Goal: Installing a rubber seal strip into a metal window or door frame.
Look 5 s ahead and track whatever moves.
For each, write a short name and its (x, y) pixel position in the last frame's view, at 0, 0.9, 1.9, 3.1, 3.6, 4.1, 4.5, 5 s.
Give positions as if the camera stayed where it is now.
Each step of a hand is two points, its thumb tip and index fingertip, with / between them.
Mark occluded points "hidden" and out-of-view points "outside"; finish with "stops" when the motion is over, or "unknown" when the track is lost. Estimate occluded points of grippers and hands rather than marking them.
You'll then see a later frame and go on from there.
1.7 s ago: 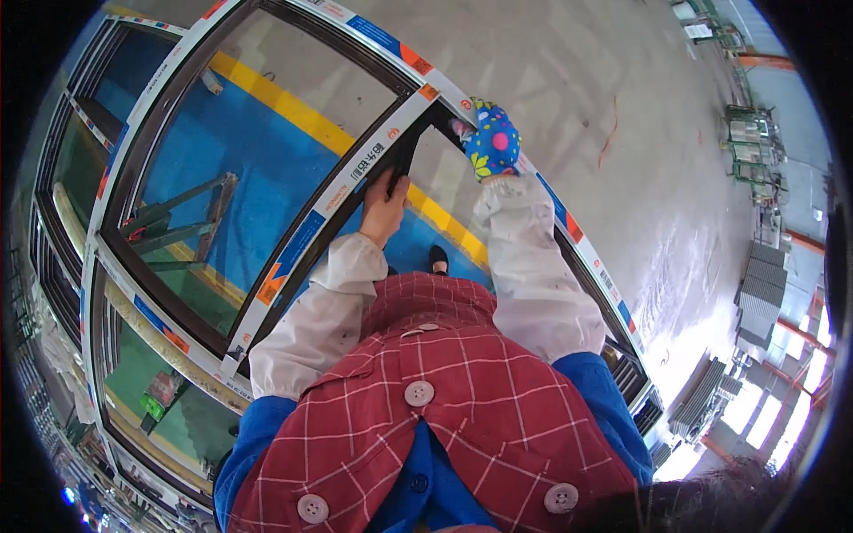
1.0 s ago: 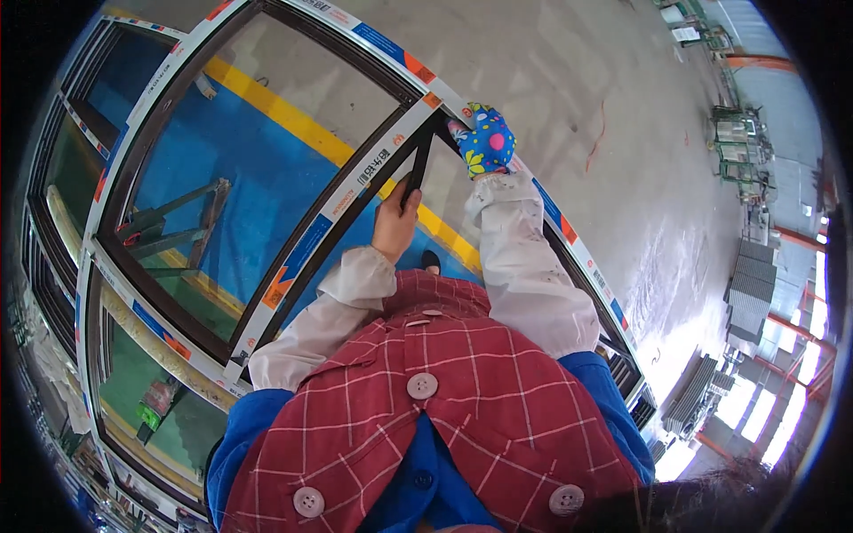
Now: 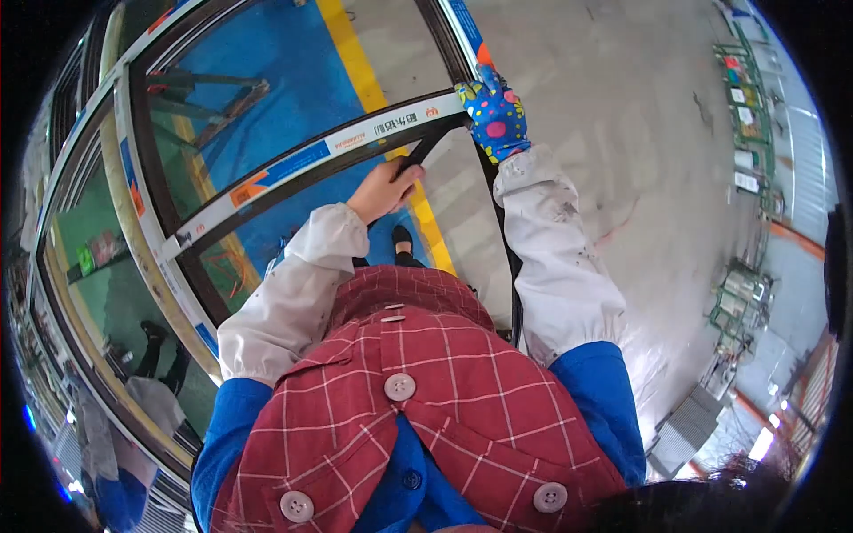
black rubber seal strip: (418, 151) (395, 138) (347, 279) (218, 276) (217, 278) (236, 219) (246, 209) (241, 211)
left hand: (418, 167)/(417, 179) (401, 135)/(403, 154) (329, 329)/(321, 318) (253, 316)/(233, 299) (245, 310)/(218, 297) (246, 229)/(252, 218) (244, 210)/(252, 204) (244, 208)/(248, 204)
right hand: (473, 113)/(458, 87) (432, 112)/(413, 89) (373, 247)/(325, 204) (268, 211)/(252, 207) (262, 215)/(253, 209) (250, 221)/(250, 203) (266, 195)/(243, 172) (253, 200)/(234, 182)

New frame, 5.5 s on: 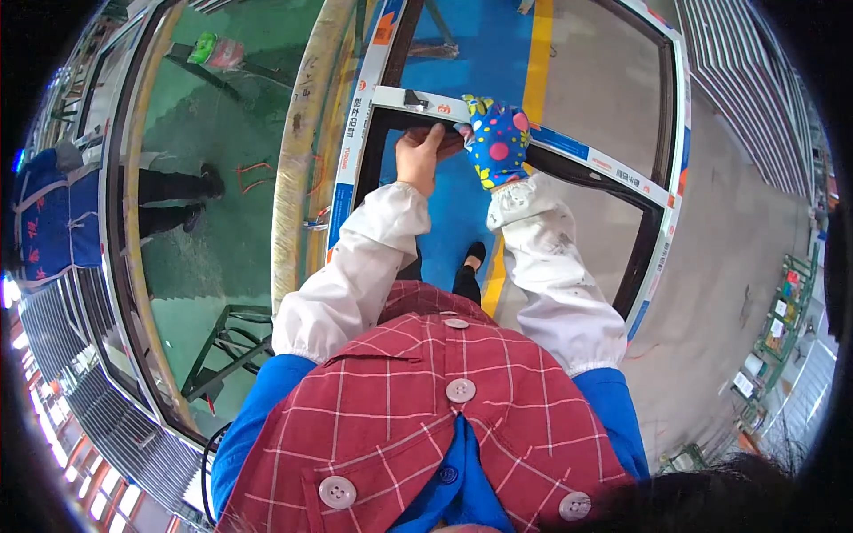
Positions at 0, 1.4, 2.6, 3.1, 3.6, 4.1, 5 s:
black rubber seal strip: (444, 125) (392, 176) (383, 168) (375, 165) (375, 162) (376, 155) (366, 201)
left hand: (440, 126)/(447, 128) (398, 235)/(379, 201) (393, 186)/(400, 185) (378, 187)/(373, 194) (385, 194)/(351, 183) (356, 165)/(347, 162) (347, 214)/(338, 208)
right hand: (462, 124)/(467, 99) (430, 125)/(420, 88) (403, 121)/(392, 83) (382, 123)/(356, 119) (369, 134)/(347, 136) (371, 145)/(352, 140) (364, 183)/(339, 184)

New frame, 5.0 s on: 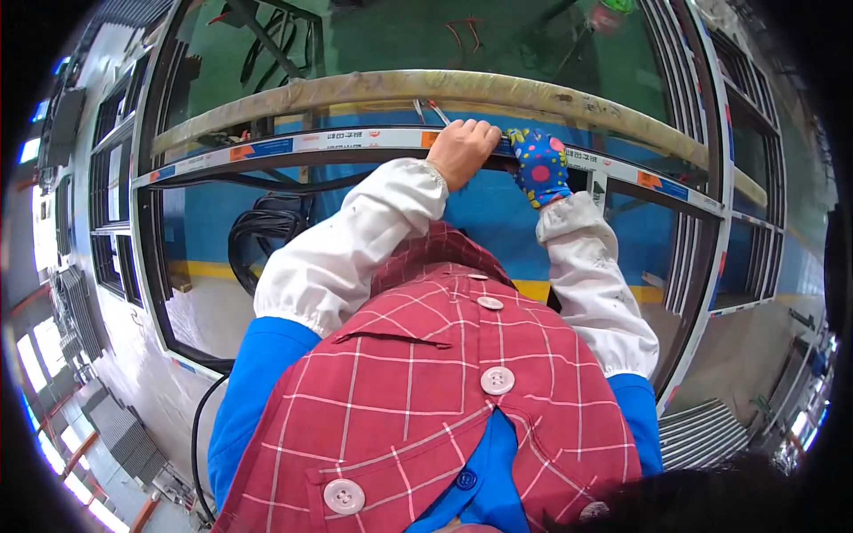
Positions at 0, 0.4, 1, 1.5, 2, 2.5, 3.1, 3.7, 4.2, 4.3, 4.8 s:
black rubber seal strip: (496, 163) (436, 157) (450, 159) (380, 155) (351, 156) (346, 156) (296, 159) (293, 159) (259, 163) stops
left hand: (484, 145)/(490, 136) (418, 156)/(428, 124) (441, 142)/(442, 136) (363, 157)/(365, 128) (339, 145)/(342, 117) (329, 155)/(332, 130) (289, 166)/(295, 158) (296, 162)/(305, 158) (255, 164)/(263, 155) (257, 168)/(267, 160) (266, 166)/(273, 159)
right hand: (510, 159)/(510, 135) (472, 161)/(474, 126) (459, 147)/(459, 136) (407, 159)/(401, 123) (377, 155)/(368, 122) (363, 155)/(356, 121) (335, 163)/(322, 122) (316, 153)/(306, 128) (295, 155)/(286, 131) (291, 156)/(281, 133) (273, 159)/(269, 133)

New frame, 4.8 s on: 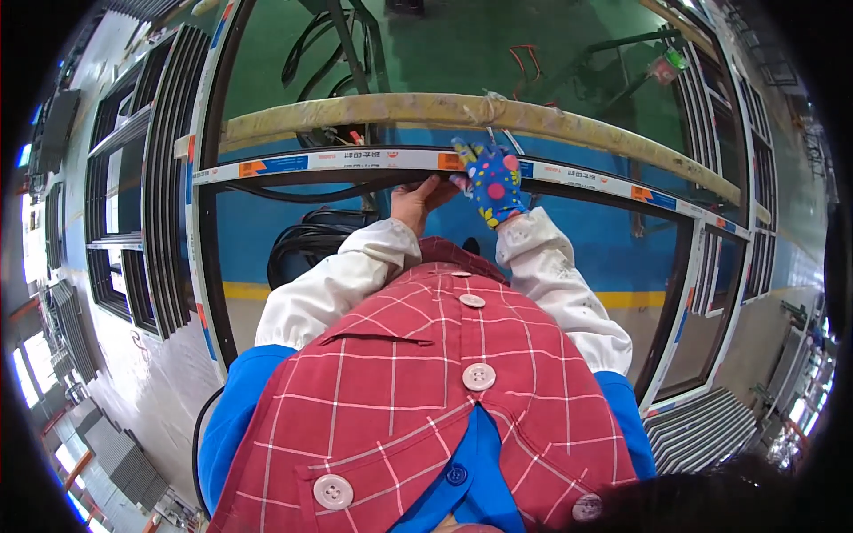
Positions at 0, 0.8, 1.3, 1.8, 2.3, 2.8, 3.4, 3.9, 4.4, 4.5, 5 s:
black rubber seal strip: (426, 177) (380, 181) (418, 177) (418, 177) (322, 194) (314, 179) (315, 179) (284, 184) (277, 180) stops
left hand: (437, 180)/(439, 173) (381, 190)/(389, 183) (406, 172)/(416, 139) (407, 168)/(415, 146) (320, 201)/(325, 193) (329, 182)/(334, 177) (329, 175)/(335, 177) (283, 188)/(294, 185) (282, 178)/(292, 175) stops
right hand: (455, 174)/(456, 145) (438, 186)/(424, 142) (430, 179)/(428, 144) (425, 178)/(424, 144) (361, 188)/(359, 140) (337, 176)/(332, 144) (337, 172)/(332, 148) (326, 171)/(323, 148) (304, 173)/(300, 150) (301, 174)/(297, 152) (291, 172)/(291, 153)

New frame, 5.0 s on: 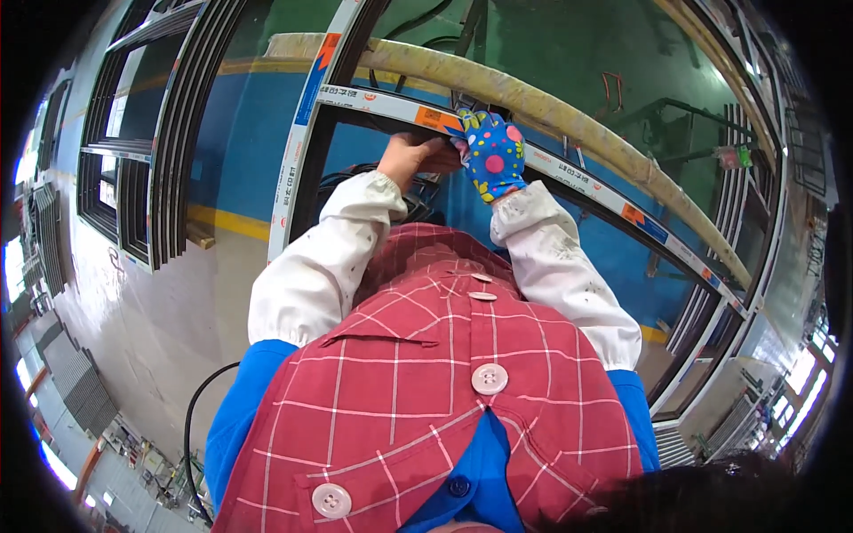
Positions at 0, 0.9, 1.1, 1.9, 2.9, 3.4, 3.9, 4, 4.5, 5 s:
black rubber seal strip: (426, 135) (405, 132) (407, 133) (404, 129) (409, 134) (404, 129) (405, 130) (405, 130) (419, 131) (529, 171)
left hand: (440, 141)/(448, 142) (415, 151)/(426, 147) (386, 159)/(391, 128) (396, 124)/(411, 94) (394, 123)/(416, 91) (399, 125)/(420, 88) (395, 121)/(414, 89) (389, 118)/(408, 86) (377, 114)/(401, 84) (506, 167)/(540, 134)
right hand: (456, 140)/(463, 119) (430, 148)/(426, 102) (432, 138)/(426, 97) (419, 130)/(421, 103) (423, 140)/(424, 110) (417, 129)/(422, 104) (424, 131)/(428, 105) (426, 131)/(430, 105) (463, 147)/(470, 113) (548, 185)/(566, 150)

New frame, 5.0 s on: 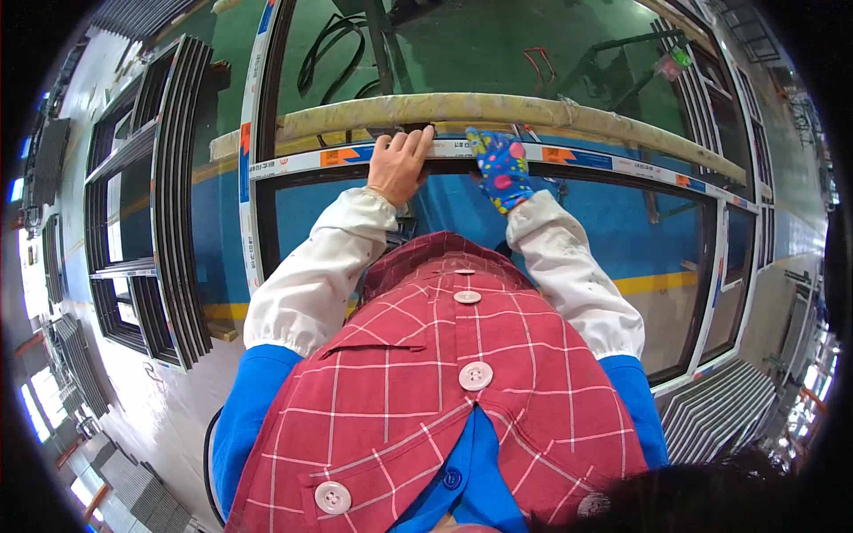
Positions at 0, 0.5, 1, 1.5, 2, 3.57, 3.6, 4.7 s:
black rubber seal strip: (446, 167) (456, 166) (465, 168) (477, 166) (475, 166) (426, 420) (425, 419) (475, 411)
left hand: (424, 173)/(434, 129) (438, 168)/(447, 134) (456, 165)/(460, 138) (466, 164)/(467, 137) (472, 180)/(470, 142) (431, 421)/(421, 418) (429, 421)/(420, 418) (482, 410)/(475, 409)
right hand: (475, 171)/(472, 132) (470, 168)/(465, 135) (479, 161)/(485, 147) (488, 162)/(491, 145) (481, 165)/(480, 145) (396, 420)/(396, 447) (395, 419)/(396, 443) (426, 414)/(425, 430)

